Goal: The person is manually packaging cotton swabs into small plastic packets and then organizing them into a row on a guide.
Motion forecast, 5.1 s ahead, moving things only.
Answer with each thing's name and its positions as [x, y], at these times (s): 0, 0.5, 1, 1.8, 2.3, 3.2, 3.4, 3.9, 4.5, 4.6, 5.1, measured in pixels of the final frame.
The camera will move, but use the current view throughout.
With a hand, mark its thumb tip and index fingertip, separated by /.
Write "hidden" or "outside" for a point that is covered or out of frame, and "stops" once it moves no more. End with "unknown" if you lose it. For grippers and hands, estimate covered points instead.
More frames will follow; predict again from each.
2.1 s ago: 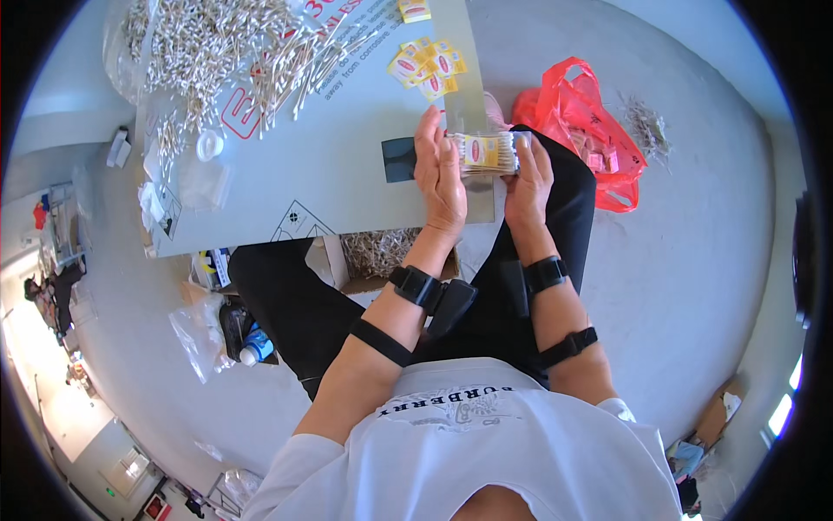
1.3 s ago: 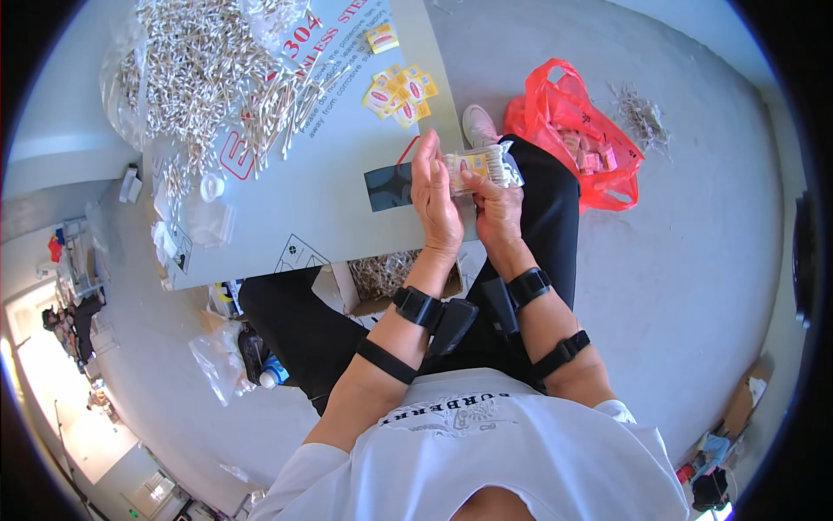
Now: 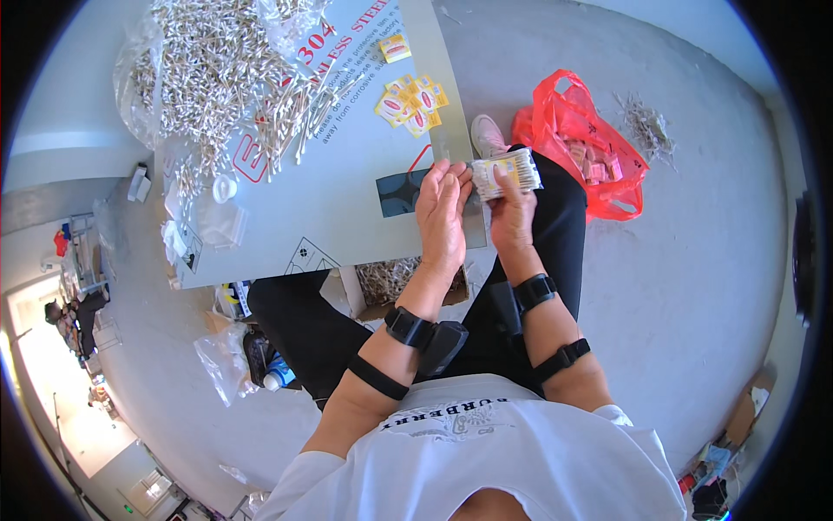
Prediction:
cotton swab packet with yellow label: [505, 175] [500, 175] [504, 174] [496, 176] [489, 178] [489, 177] [533, 169] [480, 205] [408, 215] [393, 225] [398, 223]
left hand: [446, 175]/[445, 156] [451, 171]/[460, 162] [449, 161]/[461, 158] [446, 163]/[458, 159] [435, 165]/[443, 162] [436, 163]/[450, 160] [485, 157]/[498, 151] [451, 225]/[460, 183] [391, 226]/[384, 225] stops
right hand: [493, 172]/[497, 160] [522, 152]/[507, 138] [518, 153]/[514, 133] [525, 151]/[510, 141] [514, 152]/[496, 147] [501, 155]/[498, 162] [554, 141]/[545, 151] [481, 176]/[475, 194] [416, 186]/[414, 197] [419, 199]/[414, 195] [415, 216]/[412, 212]

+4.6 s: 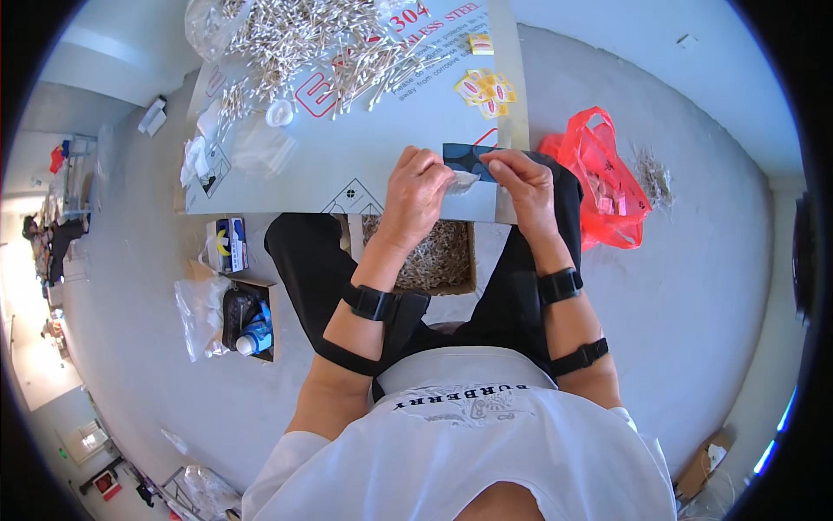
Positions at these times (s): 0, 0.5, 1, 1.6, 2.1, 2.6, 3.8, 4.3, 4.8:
left hand: [451, 182]/[452, 178] [450, 184]/[451, 177] [450, 186]/[452, 178] [450, 186]/[448, 181] [425, 180]/[423, 177] [441, 188]/[435, 185] [434, 189]/[433, 185] [450, 188]/[450, 184] [454, 188]/[451, 180]
right hand: [487, 167]/[481, 163] [478, 181]/[479, 176] [472, 183]/[477, 178] [467, 184]/[471, 179] [468, 184]/[471, 178] [463, 189]/[474, 184] [473, 190]/[478, 183] [475, 194]/[478, 189] [466, 187]/[472, 185]

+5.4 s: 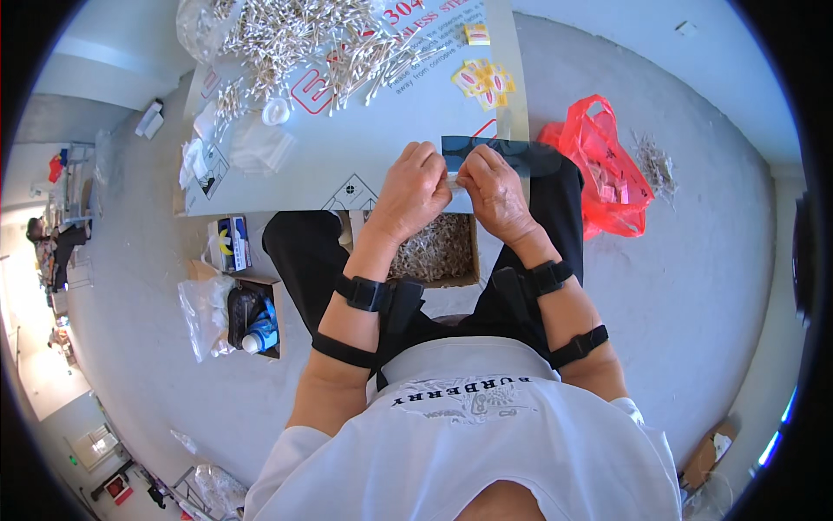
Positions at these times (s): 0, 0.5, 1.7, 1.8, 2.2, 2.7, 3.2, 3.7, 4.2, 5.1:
cotton swab packet with yellow label: [453, 184] [450, 182] [454, 186] [456, 187] [454, 188] [432, 185] [460, 226] [456, 238] [458, 241] [443, 220]
left hand: [438, 179]/[437, 176] [442, 179]/[439, 167] [455, 182]/[452, 179] [455, 185]/[451, 179] [433, 185]/[431, 183] [432, 163]/[437, 156] [490, 246]/[469, 209] [494, 269]/[476, 222] [495, 269]/[484, 222] [471, 240]/[457, 198]
right hand: [463, 180]/[467, 175] [466, 179]/[475, 179] [459, 185]/[463, 181] [462, 186]/[464, 181] [472, 182]/[476, 181] [468, 226]/[474, 207] [465, 232]/[462, 199] [464, 237]/[456, 207] [465, 238]/[458, 208] [457, 236]/[455, 209]

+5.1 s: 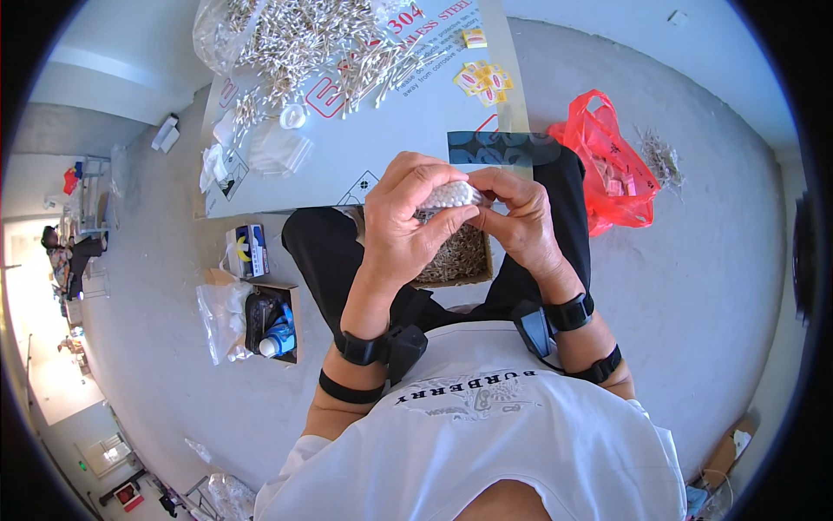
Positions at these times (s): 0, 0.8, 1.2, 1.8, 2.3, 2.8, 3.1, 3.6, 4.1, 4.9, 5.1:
cotton swab packet with yellow label: [449, 198] [464, 185] [460, 214] [462, 208] [465, 194] [460, 206] [473, 173] [457, 182] [454, 200] [444, 181] [437, 176]
left hand: [476, 213]/[460, 174] [468, 205]/[453, 176] [476, 219]/[463, 191] [479, 215]/[468, 189] [466, 199]/[459, 177] [474, 207]/[459, 196] [471, 200]/[453, 164] [471, 189]/[453, 164] [482, 193]/[462, 170] [465, 185]/[443, 161] [455, 180]/[433, 157]
right hand: [464, 215]/[460, 191] [475, 198]/[479, 176] [480, 221]/[480, 193] [483, 220]/[483, 194] [475, 205]/[477, 189] [477, 191]/[477, 181] [506, 160]/[500, 168] [472, 178]/[471, 184] [452, 191]/[448, 185] [449, 192]/[442, 187] [448, 193]/[447, 193]

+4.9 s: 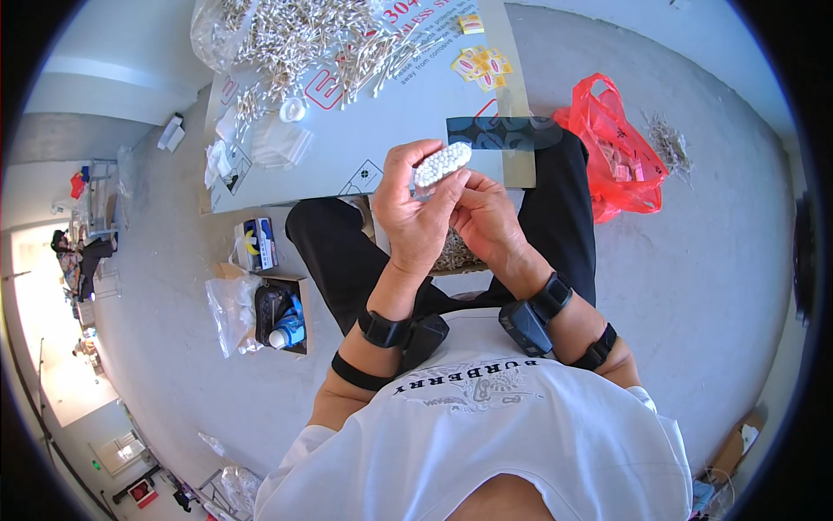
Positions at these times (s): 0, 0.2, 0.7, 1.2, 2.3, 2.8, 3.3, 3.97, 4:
cotton swab packet with yellow label: [441, 167] [434, 162] [421, 163] [438, 169] [459, 171] [630, 152] hidden hidden hidden
left hand: [461, 170]/[437, 146] [451, 165]/[428, 142] [429, 157]/[405, 133] [454, 175]/[434, 144] [475, 180]/[465, 143] [443, 175]/[425, 145] [430, 166]/[426, 160] [303, 147]/[300, 150] [303, 147]/[300, 151]
right hand: [448, 178]/[441, 173] [448, 180]/[446, 179] [442, 188]/[441, 188] [447, 182]/[443, 177] [471, 169]/[469, 165] [628, 169]/[625, 166] [620, 160]/[617, 156] [487, 167]/[483, 167] [480, 169]/[476, 170]

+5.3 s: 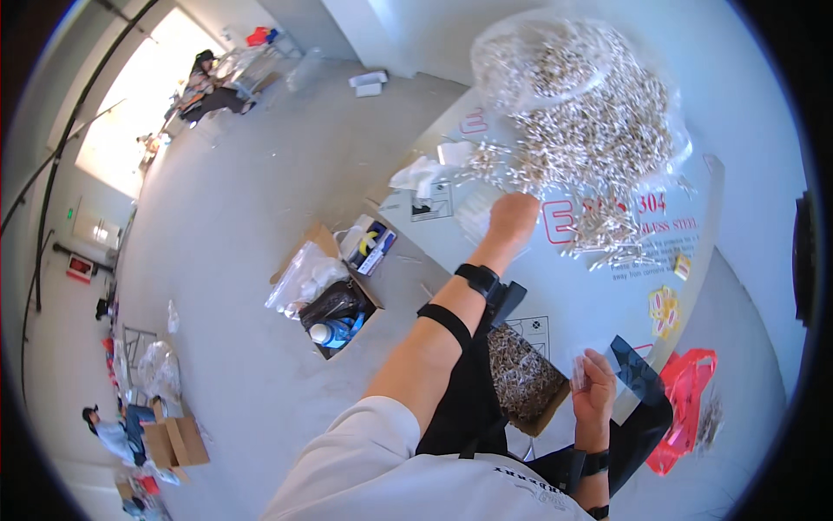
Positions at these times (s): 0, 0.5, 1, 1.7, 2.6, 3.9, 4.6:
empty clear plastic packet: [582, 373] [587, 394] [609, 384] [595, 416] [647, 412] [656, 389] [647, 386]
left hand: [528, 214]/[525, 216] [592, 383]/[590, 383] [599, 374]/[590, 376] [589, 410]/[581, 409] [635, 381]/[637, 381] [652, 360]/[649, 358] [589, 271]/[592, 261]
right hand: [583, 362]/[585, 353] [609, 371]/[615, 361] [624, 381]/[628, 373] [597, 400]/[591, 407] [639, 410]/[630, 412] [628, 384]/[626, 387] [607, 390]/[609, 394]

